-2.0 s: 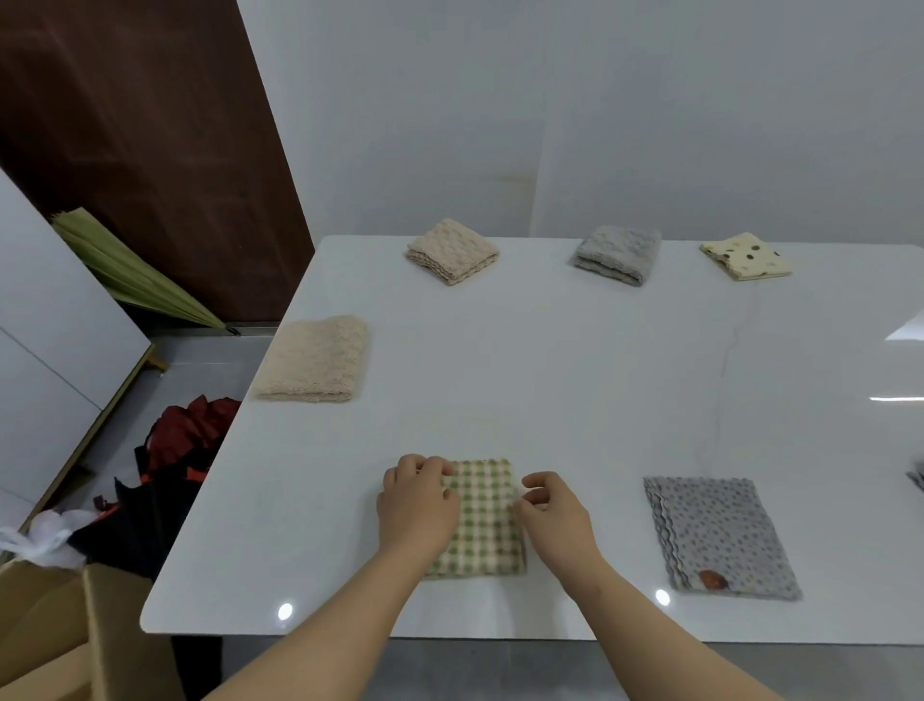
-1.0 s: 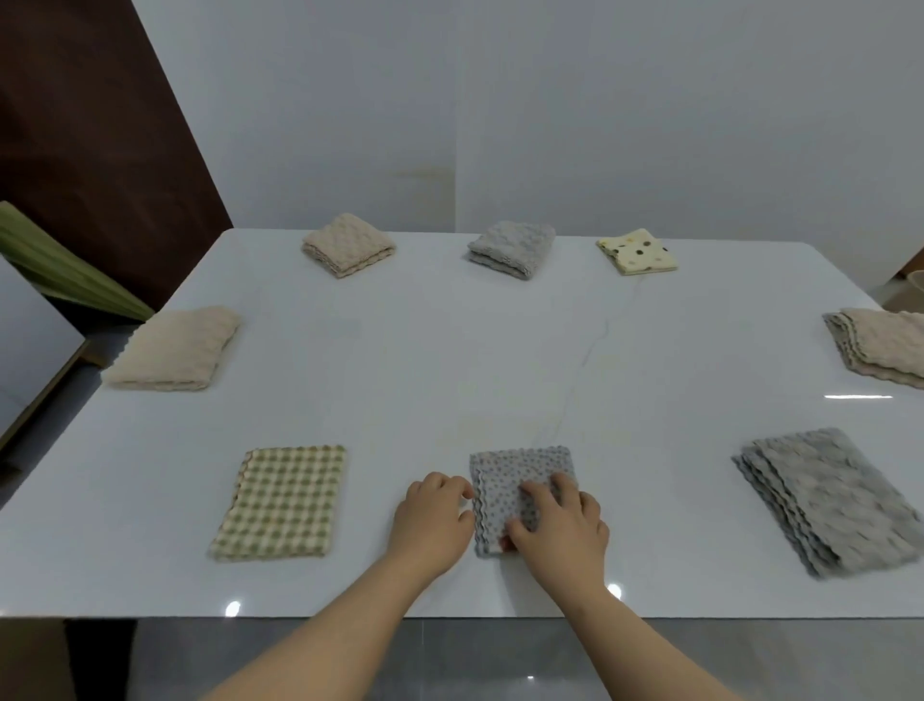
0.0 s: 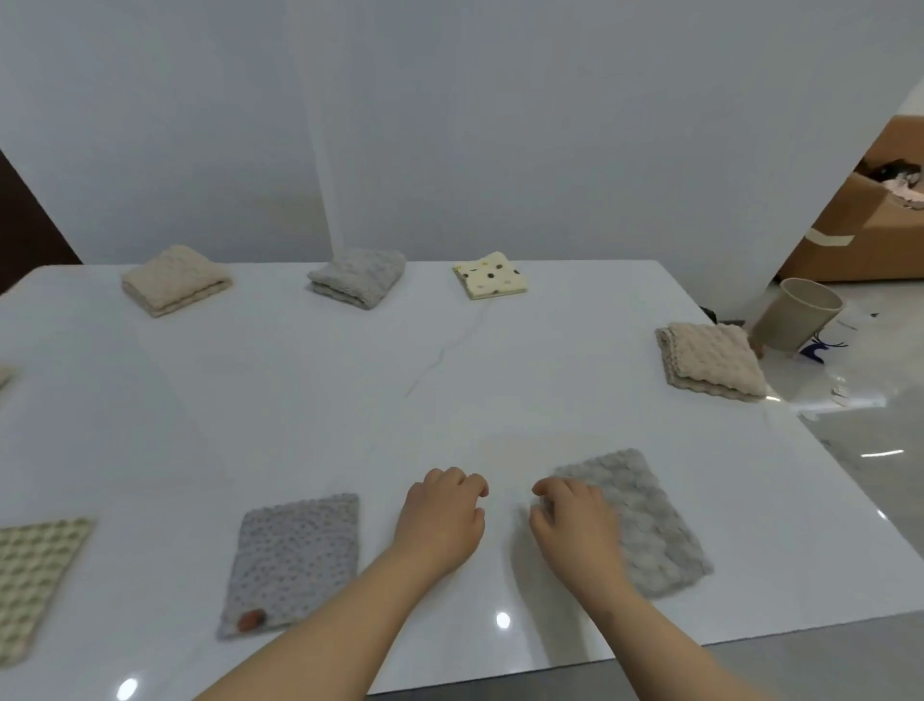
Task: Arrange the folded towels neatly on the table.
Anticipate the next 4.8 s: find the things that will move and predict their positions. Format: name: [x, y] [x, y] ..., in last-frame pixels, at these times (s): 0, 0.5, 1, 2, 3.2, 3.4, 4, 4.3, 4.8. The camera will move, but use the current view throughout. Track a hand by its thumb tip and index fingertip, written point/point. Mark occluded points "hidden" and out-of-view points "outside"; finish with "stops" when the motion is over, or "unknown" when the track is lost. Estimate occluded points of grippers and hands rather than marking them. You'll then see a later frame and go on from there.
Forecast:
gray textured folded towel: [635, 520] [608, 525] [586, 512] [582, 512] [591, 512] stops
pinkish beige scalloped folded towel: [712, 360] [712, 360] [712, 360] [712, 360] [712, 360] [712, 360] [713, 354] [684, 347] [670, 337]
left hand: [479, 489]/[486, 469] [602, 532]/[581, 496] [569, 526]/[551, 479] [559, 520]/[545, 480] [777, 445]/[752, 425] [743, 411]/[713, 399] [709, 376]/[694, 375] [688, 362]/[653, 366] [679, 356]/[692, 364]
right hand: [539, 494]/[533, 474] [659, 530]/[647, 488] [629, 519]/[623, 476] [617, 522]/[620, 469] [812, 433]/[789, 417] [802, 403]/[780, 393] [742, 366]/[718, 351] [707, 344]/[681, 331] [670, 324]/[645, 322]

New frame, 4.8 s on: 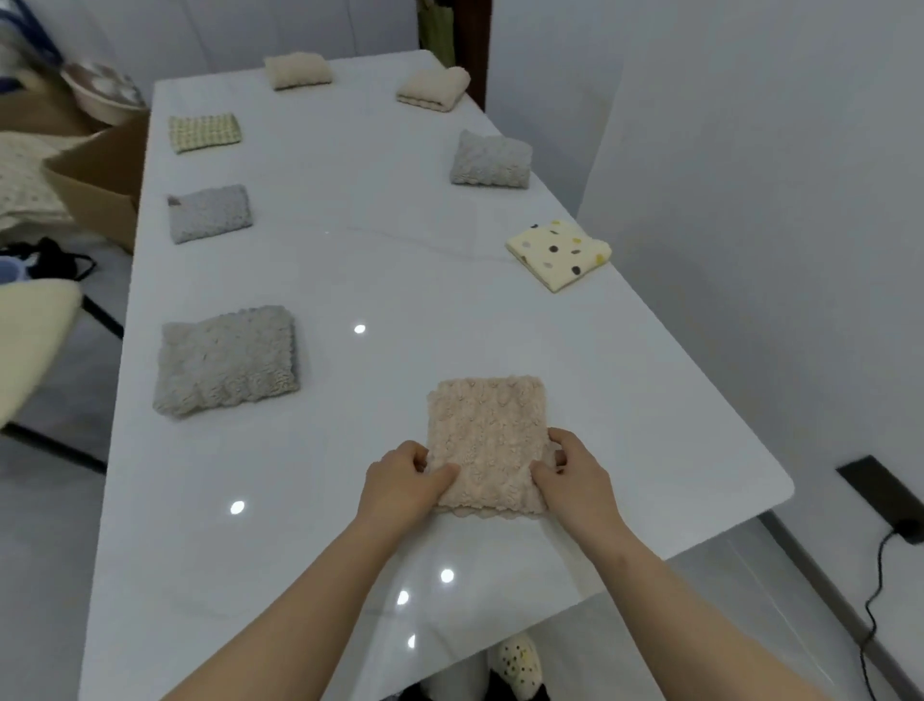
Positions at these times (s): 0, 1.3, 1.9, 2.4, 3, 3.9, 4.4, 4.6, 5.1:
pinkish beige scalloped folded towel: [488, 444] [477, 451] [475, 456] [468, 458] [459, 465] stops
left hand: [454, 458]/[433, 468] [464, 483]/[436, 432] [454, 491]/[429, 436] [437, 482]/[428, 442] [436, 462]/[428, 418] [720, 354]/[692, 332] [648, 299]/[626, 284] [617, 283]/[591, 271] [538, 248]/[510, 257]
right hand: [537, 458]/[537, 426] [517, 429]/[511, 378] [507, 444]/[499, 394] [525, 469]/[509, 449] [526, 446]/[509, 417] [752, 333]/[723, 322] [680, 271]/[656, 268] [643, 259]/[619, 257] [568, 216]/[560, 217]

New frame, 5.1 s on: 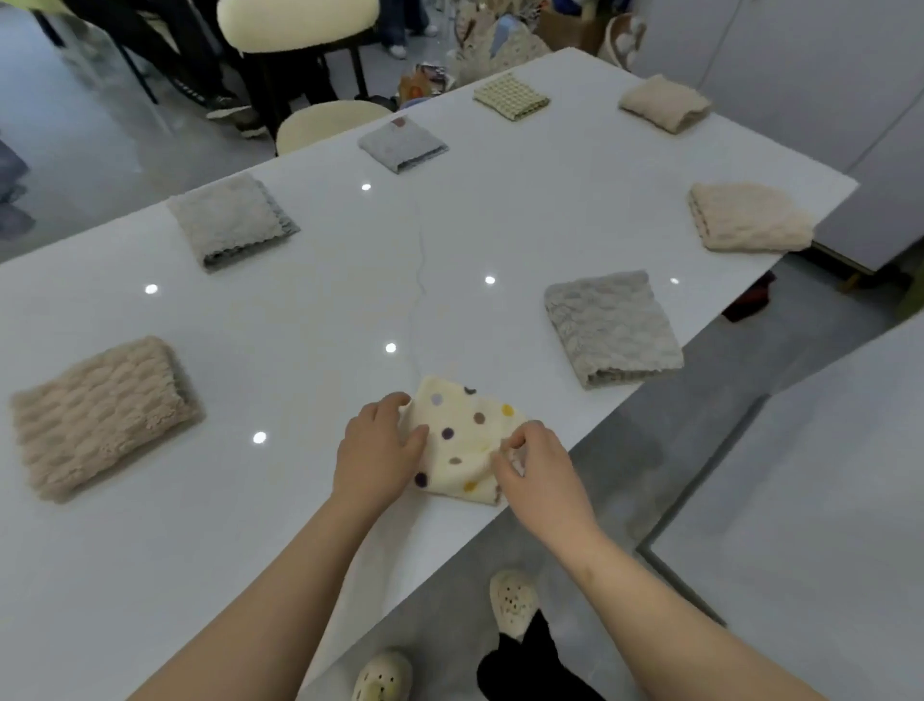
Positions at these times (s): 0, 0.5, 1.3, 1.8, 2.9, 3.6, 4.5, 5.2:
yellow polka dot folded towel: [459, 439] [467, 452] [448, 466] [392, 428] [402, 447] [392, 441] [400, 447] [401, 449]
left hand: [420, 421]/[404, 393] [438, 410]/[429, 426] [396, 430]/[397, 429] [351, 445]/[323, 426] [394, 481]/[368, 442] [405, 477]/[373, 421] [403, 482]/[374, 426] [366, 439]/[357, 418]
right hand: [494, 447]/[502, 440] [504, 431]/[498, 392] [458, 416]/[444, 383] [445, 417]/[443, 389] [413, 440]/[409, 383] [429, 461]/[400, 402] [422, 441]/[403, 391] [428, 410]/[427, 380]

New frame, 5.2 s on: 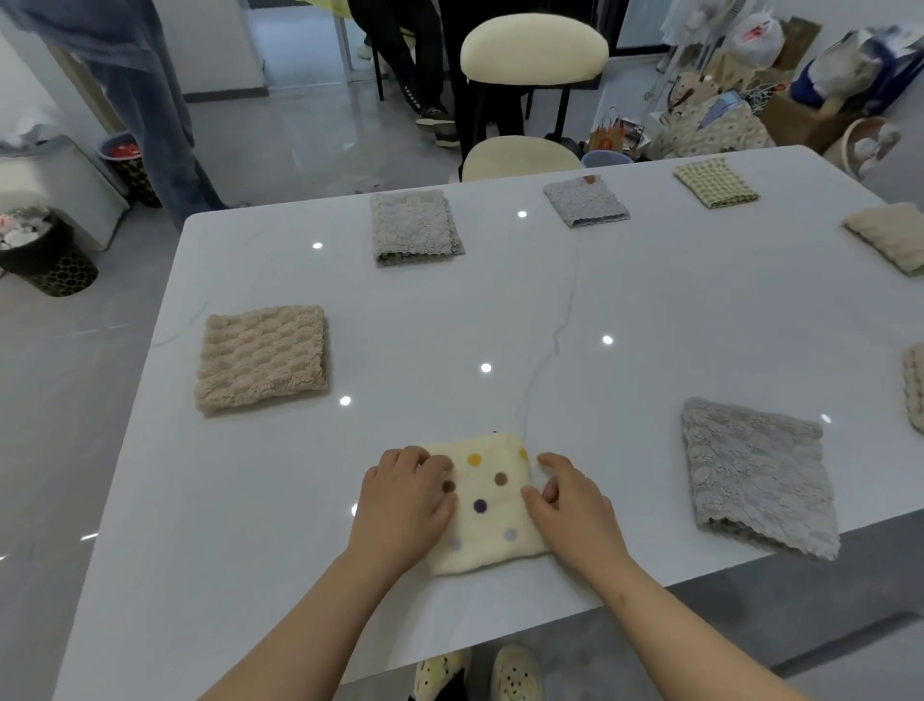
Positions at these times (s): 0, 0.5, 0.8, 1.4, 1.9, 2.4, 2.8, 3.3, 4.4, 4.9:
yellow polka dot folded towel: [481, 502] [446, 498] stops
gray textured folded towel: [759, 476] [759, 476] [760, 471] [756, 473] [725, 489] [726, 481] [716, 485] [721, 473] [727, 447] [733, 446]
left hand: [456, 480]/[453, 453] [598, 455]/[600, 437] [698, 460]/[670, 458] [711, 458]/[704, 463] [683, 459]/[695, 450] [687, 464]/[687, 452] [672, 438]/[695, 439] [670, 458]/[656, 453] [672, 436]/[653, 400] [695, 404]/[685, 383]
right hand: [522, 478]/[531, 446] [670, 445]/[659, 426] [747, 456]/[732, 445] [762, 444]/[750, 443] [754, 451]/[745, 410] [750, 446]/[755, 409] [747, 446]/[757, 395] [747, 445]/[774, 458] [765, 423]/[755, 392] [755, 414]/[756, 384]

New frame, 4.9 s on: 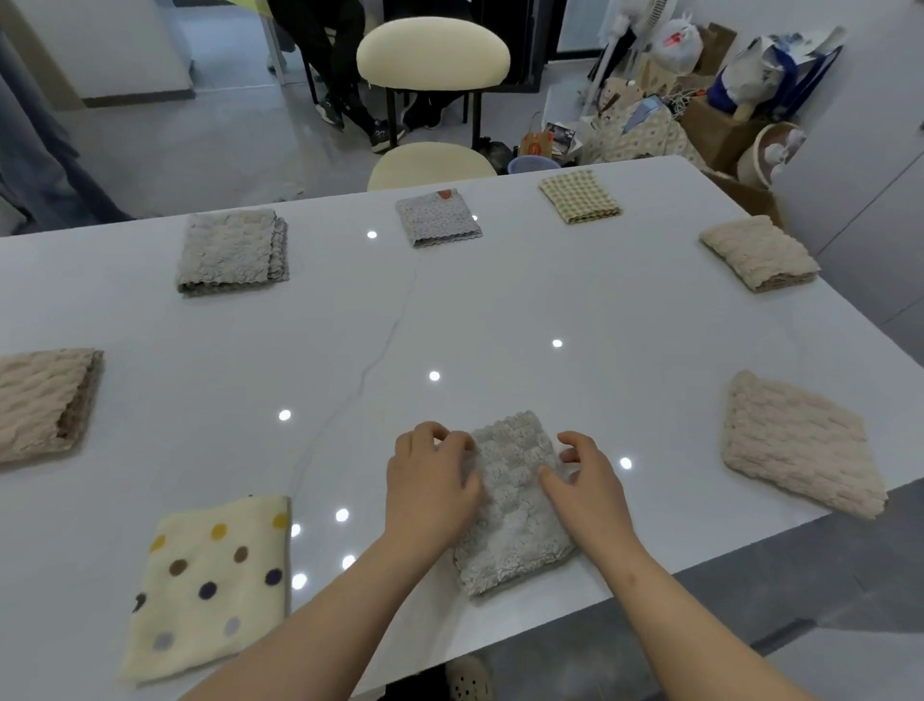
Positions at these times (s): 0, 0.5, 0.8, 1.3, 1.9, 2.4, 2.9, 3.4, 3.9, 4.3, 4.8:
beige basketweave folded towel: [800, 442] [800, 442] [794, 440] [776, 446] [713, 415] [724, 413] [707, 399] [721, 411] [728, 422] [728, 422] [739, 429]
left hand: [469, 457]/[470, 430] [615, 392]/[614, 374] [726, 387]/[720, 371] [761, 391]/[742, 367] [672, 379]/[671, 376] [691, 378]/[667, 389] [682, 392]/[652, 372] [698, 416]/[691, 388] [729, 444]/[697, 400] [734, 429]/[699, 369] [718, 385]/[699, 354]
right hand: [540, 463]/[553, 426] [667, 408]/[655, 396] [779, 387]/[763, 388] [790, 385]/[773, 383] [752, 380]/[737, 378] [776, 382]/[778, 359] [756, 368]/[755, 344] [755, 383]/[747, 351] [757, 388]/[747, 354] [744, 387]/[725, 356] [748, 378]/[731, 357]

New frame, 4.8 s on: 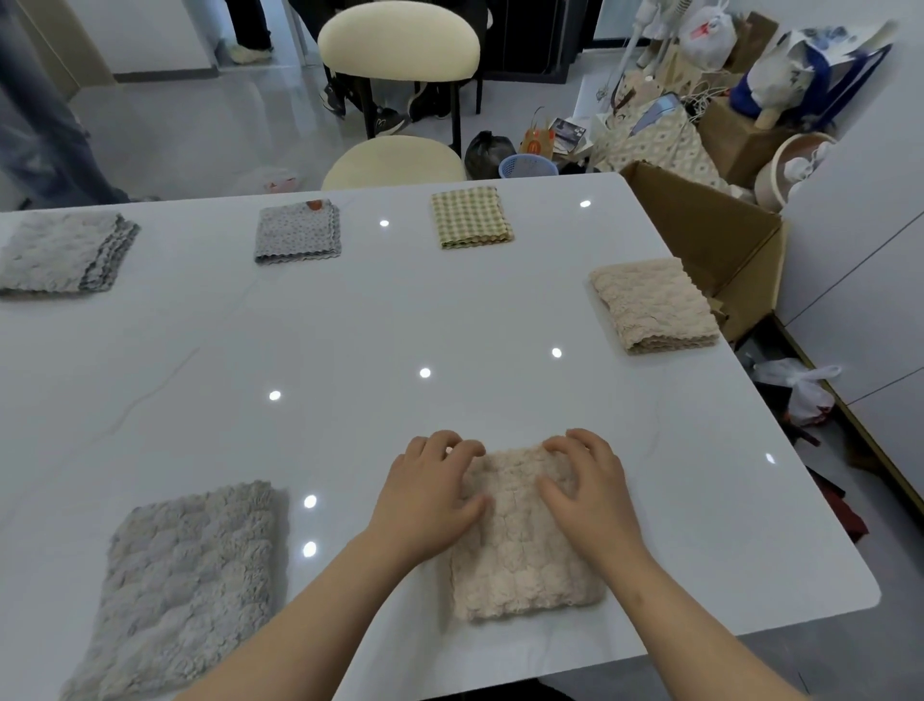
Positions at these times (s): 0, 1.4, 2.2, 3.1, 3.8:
beige basketweave folded towel: [653, 305] [653, 305] [635, 329] [638, 329] [615, 334]
left hand: [489, 479]/[489, 435] [667, 379]/[634, 371] [630, 346]/[588, 347] [649, 348]/[620, 376] [643, 357]/[608, 360]
right hand: [541, 472]/[536, 441] [695, 329]/[672, 326] [649, 281]/[637, 271] [632, 288]/[627, 290] [616, 296]/[584, 294]

